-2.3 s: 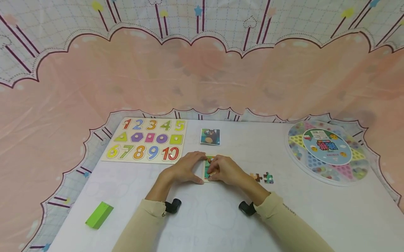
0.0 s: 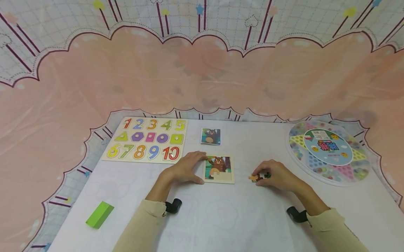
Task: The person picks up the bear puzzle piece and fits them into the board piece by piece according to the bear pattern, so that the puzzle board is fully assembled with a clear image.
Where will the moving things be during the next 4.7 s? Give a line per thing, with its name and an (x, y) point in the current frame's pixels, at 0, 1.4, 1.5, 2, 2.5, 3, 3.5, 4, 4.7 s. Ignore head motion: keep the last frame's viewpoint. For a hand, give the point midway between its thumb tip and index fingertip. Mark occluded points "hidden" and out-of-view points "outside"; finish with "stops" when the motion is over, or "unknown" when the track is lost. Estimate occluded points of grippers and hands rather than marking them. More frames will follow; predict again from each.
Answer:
orange and brown puzzle piece: (256, 178) (222, 172) (220, 173) (218, 174) stops
right hand: (250, 180) (217, 174) (215, 175) (214, 177) (214, 179) (214, 178) (225, 173) (260, 174) (265, 179)

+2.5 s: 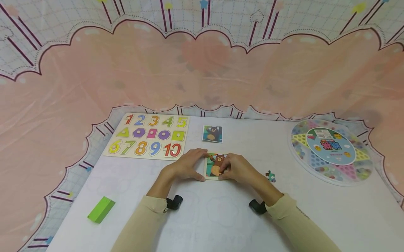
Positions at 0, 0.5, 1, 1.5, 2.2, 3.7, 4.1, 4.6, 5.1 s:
teal corner puzzle piece: (270, 176) (270, 176) (270, 176) (270, 176) (271, 177) (244, 170) (232, 171) (230, 172) (228, 173)
right hand: (215, 176) (215, 176) (227, 170) (262, 172) (266, 178) (239, 171) (225, 173) stops

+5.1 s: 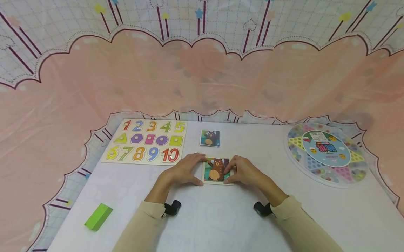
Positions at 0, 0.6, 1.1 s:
right hand: (220, 178) (222, 178) (239, 166)

